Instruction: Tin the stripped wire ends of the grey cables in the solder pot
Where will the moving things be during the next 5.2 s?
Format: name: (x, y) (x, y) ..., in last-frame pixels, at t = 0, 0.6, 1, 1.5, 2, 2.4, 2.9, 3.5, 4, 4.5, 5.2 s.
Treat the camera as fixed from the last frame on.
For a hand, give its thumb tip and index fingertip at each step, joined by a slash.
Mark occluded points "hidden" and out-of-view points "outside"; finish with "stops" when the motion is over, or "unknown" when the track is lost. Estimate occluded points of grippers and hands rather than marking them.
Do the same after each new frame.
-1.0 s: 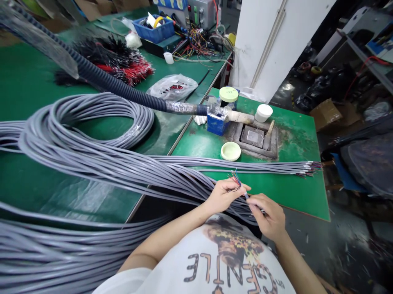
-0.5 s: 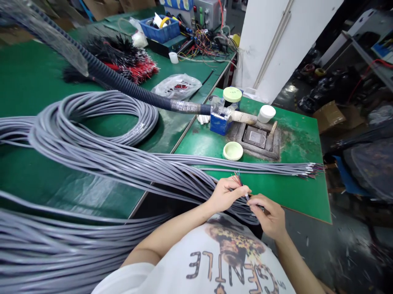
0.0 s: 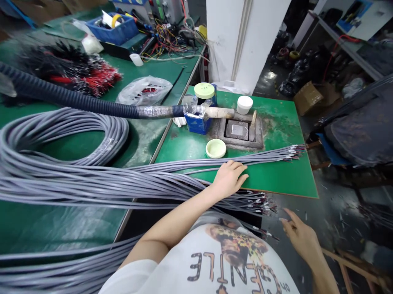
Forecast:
grey cable with stripped wire ends: (212, 170) (262, 184) (257, 189) (249, 189) (247, 189) (245, 186) (242, 186) (242, 184) (253, 200) (253, 188) (241, 177)
left hand: (249, 177)/(249, 170) (254, 187)/(250, 186) (250, 187)/(251, 181) (243, 178)/(240, 178) (241, 173)/(240, 173) (238, 175)/(238, 174) (235, 175)/(237, 173) (238, 176)/(237, 176) (243, 187)/(243, 185) (206, 164)/(205, 168) (211, 174)/(211, 173)
right hand: (281, 220)/(279, 210) (283, 180)/(277, 172) (253, 193)/(250, 198) (246, 193)/(240, 193) (245, 193)/(238, 193) (242, 189)/(241, 198) (240, 190)/(236, 194) (239, 188)/(233, 191) (245, 181)/(242, 179) (241, 156)/(242, 161) (219, 144)/(220, 147)

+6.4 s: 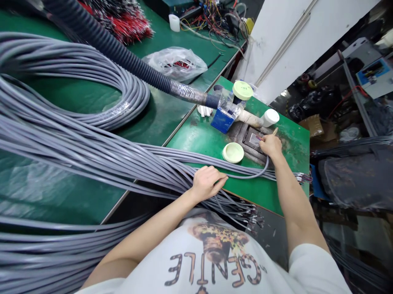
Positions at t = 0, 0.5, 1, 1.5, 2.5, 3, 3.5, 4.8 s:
grey cable with stripped wire ends: (257, 175) (256, 188) (252, 189) (257, 178) (256, 175) (256, 195) (259, 208) (254, 229)
left hand: (225, 179)/(225, 178) (226, 179)/(225, 178) (225, 179)/(225, 178) (225, 179)/(225, 178) (225, 179)/(225, 178) (231, 178)/(230, 177) (248, 174)/(248, 170) (261, 209)/(258, 215)
right hand: (262, 142)/(262, 142) (248, 148)/(249, 153) (238, 152)/(237, 152) (262, 142)/(261, 143) (261, 141)/(262, 142) (259, 153)/(260, 158) (252, 174)/(252, 168) (268, 195)/(271, 192)

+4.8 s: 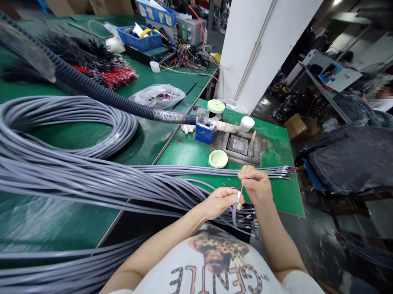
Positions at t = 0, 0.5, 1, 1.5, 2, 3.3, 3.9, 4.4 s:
grey cable with stripped wire ends: (235, 214) (233, 211) (232, 209) (230, 206) (228, 209) (227, 209) (228, 210) (232, 199)
left hand: (239, 196)/(241, 204) (234, 193)/(238, 198) (233, 188)/(236, 195) (230, 187)/(234, 191) (230, 194)/(233, 199) (224, 186)/(227, 192) (225, 186)/(228, 192) (225, 180)/(229, 184)
right hand: (241, 182)/(243, 178) (240, 179)/(239, 183) (243, 165)/(239, 172) (233, 174)/(233, 181) (241, 163)/(242, 173) (234, 178)/(232, 180) (233, 176)/(230, 178) (233, 180)/(230, 178)

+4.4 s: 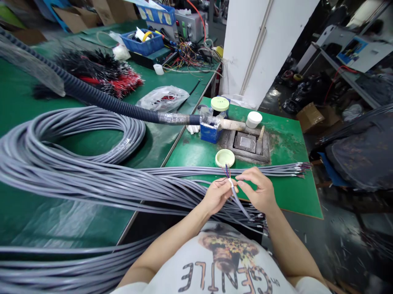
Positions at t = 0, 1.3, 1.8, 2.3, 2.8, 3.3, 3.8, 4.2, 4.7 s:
grey cable with stripped wire ends: (239, 203) (241, 175) (239, 173) (238, 174) (245, 167) (236, 155) (233, 153) (234, 151) (258, 201)
left hand: (231, 182)/(236, 186) (205, 174)/(208, 170) (207, 175)/(209, 171) (207, 175)/(210, 171) (206, 175)/(210, 171) (207, 175)/(210, 170) (206, 175)/(210, 171) (207, 175)/(211, 171) (230, 182)/(236, 178)
right hand: (240, 182)/(236, 180) (239, 147)/(235, 144) (233, 144)/(231, 143) (231, 145)/(230, 144) (245, 140)/(243, 139) (258, 133)/(256, 132) (256, 130)/(255, 129) (256, 132)/(254, 131) (258, 188)/(245, 181)

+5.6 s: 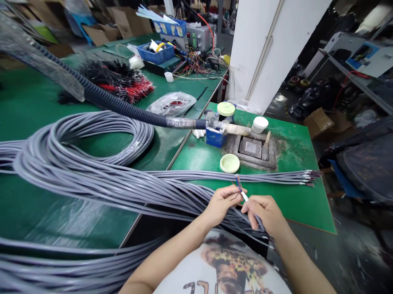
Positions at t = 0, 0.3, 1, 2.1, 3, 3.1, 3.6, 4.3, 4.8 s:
grey cable with stripped wire ends: (251, 206) (249, 209) (247, 202) (264, 198) (262, 176) (261, 176) (260, 175) (258, 175) (262, 199)
left hand: (241, 195)/(243, 192) (229, 184)/(230, 186) (235, 190)/(233, 192) (233, 184)/(235, 184) stops
right hand: (246, 202)/(244, 214) (242, 203)/(241, 217) (237, 193)/(237, 195) (260, 160)/(266, 166) (259, 147)/(260, 149) (258, 147)/(259, 148) (257, 146)/(259, 146) (254, 146)/(255, 146) (254, 159)/(262, 168)

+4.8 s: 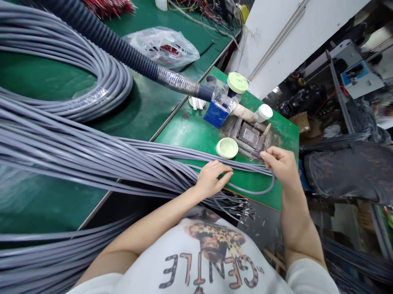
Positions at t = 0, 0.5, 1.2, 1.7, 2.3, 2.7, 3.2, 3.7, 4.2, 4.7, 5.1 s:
grey cable with stripped wire ends: (261, 193) (259, 178) (255, 175) (254, 177) (261, 202) (253, 186) (247, 180) (253, 175) (255, 165) (254, 164) (260, 189)
left hand: (231, 174)/(233, 174) (253, 179)/(250, 176) (252, 176)/(248, 176) (252, 175)/(250, 176) (252, 174)/(249, 175) (237, 179)/(240, 175) (226, 174)/(228, 171) stops
right hand: (262, 153)/(266, 163) (257, 178)/(257, 187) (253, 176)/(251, 176) (253, 178)/(251, 176) (253, 167)/(253, 173) (241, 149)/(248, 155) (231, 145)/(234, 150) (248, 138)/(252, 145) (255, 136)/(258, 140) (254, 136)/(256, 138) (261, 154)/(269, 165)

